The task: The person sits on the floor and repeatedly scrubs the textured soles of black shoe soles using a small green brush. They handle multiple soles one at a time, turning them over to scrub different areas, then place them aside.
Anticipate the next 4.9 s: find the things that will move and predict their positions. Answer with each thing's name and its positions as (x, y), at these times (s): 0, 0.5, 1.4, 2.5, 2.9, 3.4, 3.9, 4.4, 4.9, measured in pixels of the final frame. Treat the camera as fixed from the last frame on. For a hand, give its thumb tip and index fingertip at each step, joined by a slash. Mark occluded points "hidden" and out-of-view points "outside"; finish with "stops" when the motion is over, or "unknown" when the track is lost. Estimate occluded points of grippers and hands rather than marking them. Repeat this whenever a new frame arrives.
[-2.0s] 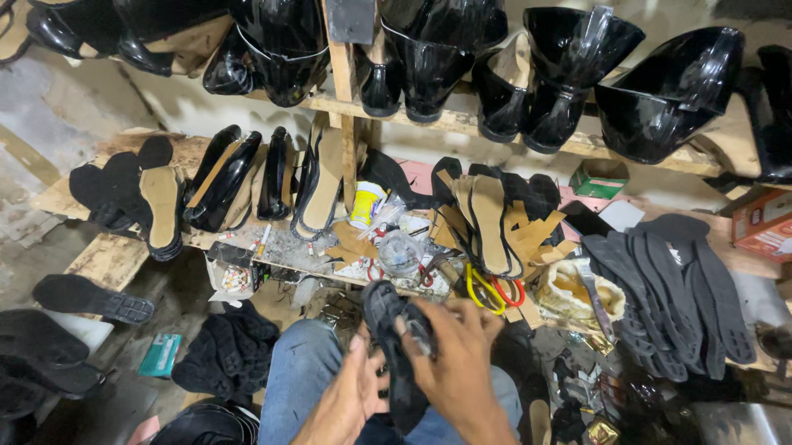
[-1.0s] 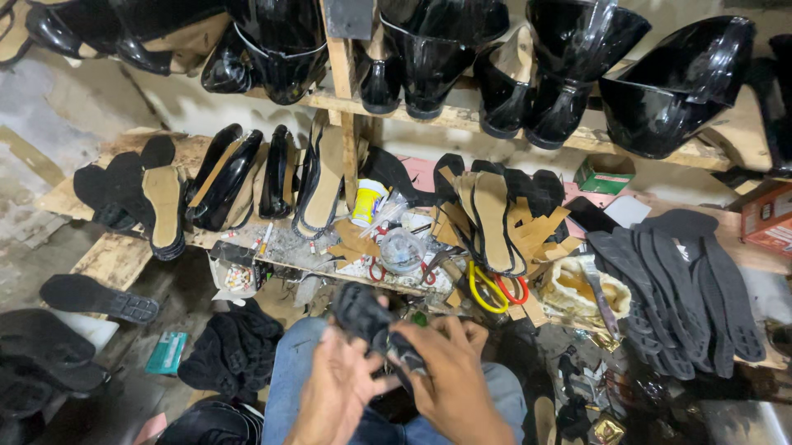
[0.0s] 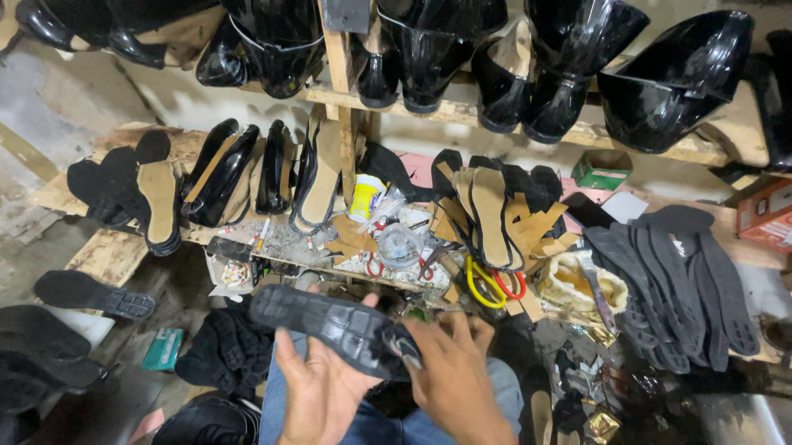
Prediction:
black rubber shoe sole: (329, 326) (325, 329) (392, 364) (367, 307) (399, 330) (379, 340) (382, 329) (320, 315) (213, 348)
small black and green brush: (402, 345) (412, 345) (487, 311) (489, 290) (499, 279) (477, 287) (426, 313) (391, 309) (405, 350)
left hand: (278, 333)/(324, 287) (286, 323)/(301, 278) (403, 362)/(399, 326) (331, 330)/(313, 312) (346, 362)/(329, 345) (373, 380)/(377, 326) (377, 370)/(366, 314) (329, 344)/(303, 307) (221, 360)/(196, 345)
right hand: (409, 371)/(391, 328) (423, 355)/(418, 316) (480, 327)/(489, 292) (501, 299)/(490, 285) (513, 292)/(490, 279) (487, 298)/(476, 270) (415, 322)/(420, 293) (382, 321)/(381, 290) (400, 370)/(388, 334)

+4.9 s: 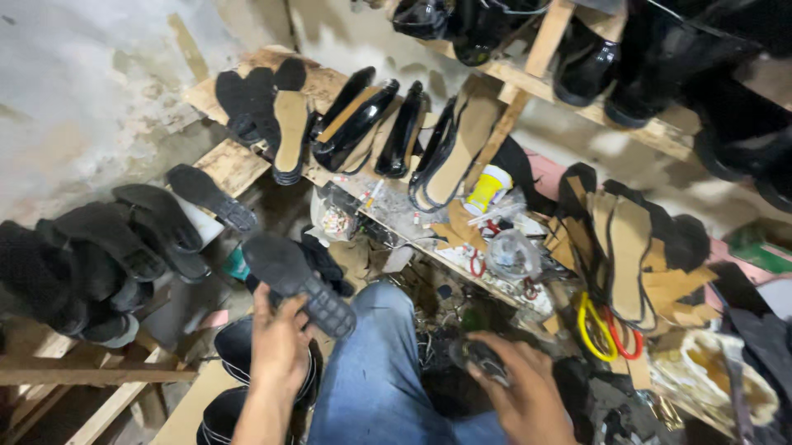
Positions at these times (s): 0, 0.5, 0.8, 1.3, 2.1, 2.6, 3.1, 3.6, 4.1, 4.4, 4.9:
small black and green brush: (480, 360) (483, 382) (647, 388) outside (562, 293) (503, 253) (512, 289) (514, 297) (510, 311) (509, 305) (508, 314)
black rubber shoe sole: hidden hidden hidden outside (386, 332) (389, 337) (460, 324) (468, 328) (463, 332) (465, 334) (472, 342)
left hand: (303, 298)/(284, 275) (276, 302)/(276, 287) (282, 279)/(283, 270) (295, 258)/(287, 249) (397, 318)/(402, 291) (397, 338)/(385, 299) (461, 325)/(452, 270) (462, 330)/(466, 271) (457, 336)/(453, 271) (461, 338)/(455, 270) (465, 361)/(469, 276)
right hand: (468, 376)/(468, 337) (469, 394)/(471, 359) (618, 397)/(654, 371) outside (555, 306)/(569, 281) (510, 259)/(512, 236) (492, 296)/(503, 270) (498, 299)/(517, 273) (495, 323)/(513, 289) (507, 333)/(507, 284) (489, 337)/(501, 291)

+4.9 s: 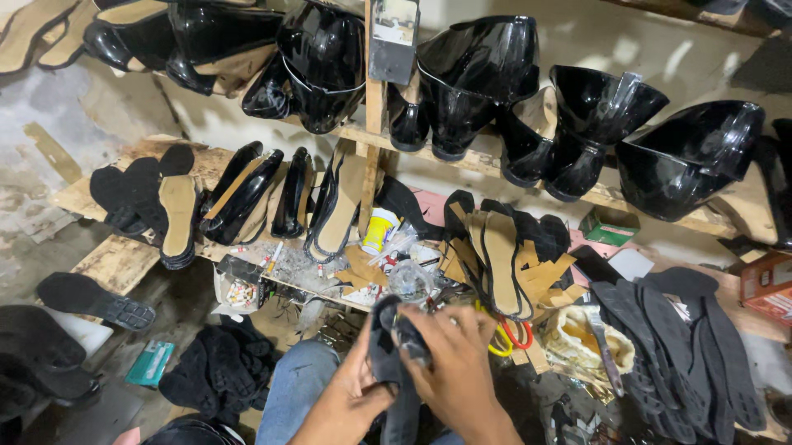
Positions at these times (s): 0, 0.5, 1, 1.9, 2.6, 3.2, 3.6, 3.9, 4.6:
small black and green brush: (410, 336) (411, 351) (429, 339) (412, 340) (401, 358) (417, 363) (414, 366) (423, 352) (425, 340)
black rubber shoe sole: (395, 373) (380, 363) (352, 332) (369, 328) (310, 312) (328, 299) (375, 348) (379, 373) (379, 338)
left hand: (391, 395)/(379, 311) (372, 367)/(365, 316) (342, 331)/(325, 305) (378, 357)/(372, 316) (351, 343)/(315, 310) (367, 349)/(344, 306) (373, 354)/(356, 307) (376, 360)/(368, 321) (381, 362)/(360, 317)
right hand: (401, 363)/(397, 316) (428, 369)/(395, 331) (420, 345)/(426, 318) (421, 359)/(402, 315) (416, 386)/(388, 342) (403, 371)/(414, 341) (409, 370)/(416, 333) (415, 367)/(420, 328) (406, 363)/(427, 320)

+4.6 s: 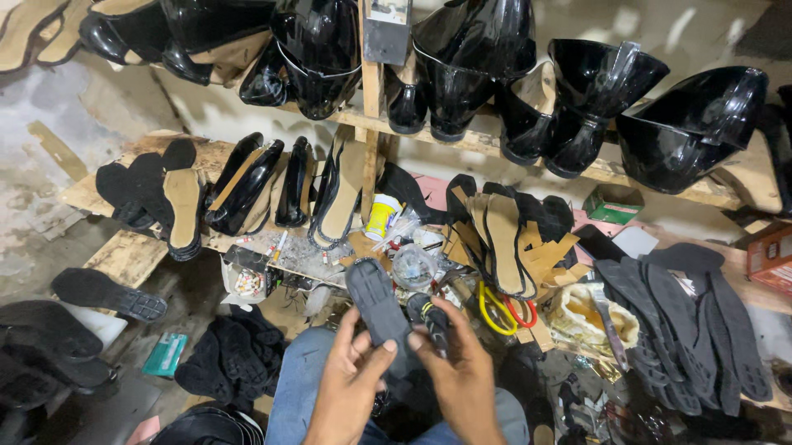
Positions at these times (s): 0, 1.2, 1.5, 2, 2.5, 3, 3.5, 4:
small black and green brush: (431, 321) (389, 355) (412, 339) (400, 351) (401, 343) (402, 354) (407, 360) (481, 308)
black rubber shoe sole: (385, 321) (352, 307) (387, 336) (388, 337) (391, 351) (365, 333) (360, 325) (369, 332)
left hand: (388, 344)/(366, 302) (348, 323)/(327, 288) (348, 335)/(367, 301) (342, 328)/(379, 311) (350, 337)/(393, 331) (296, 326)/(344, 296) (332, 331)/(323, 291) (286, 323)/(330, 295)
right hand: (412, 344)/(431, 302) (391, 359)/(395, 325) (400, 350)/(404, 315) (403, 365)/(397, 322) (392, 353)/(396, 316) (423, 374)/(393, 337) (400, 369)/(412, 335) (482, 313)/(481, 301)

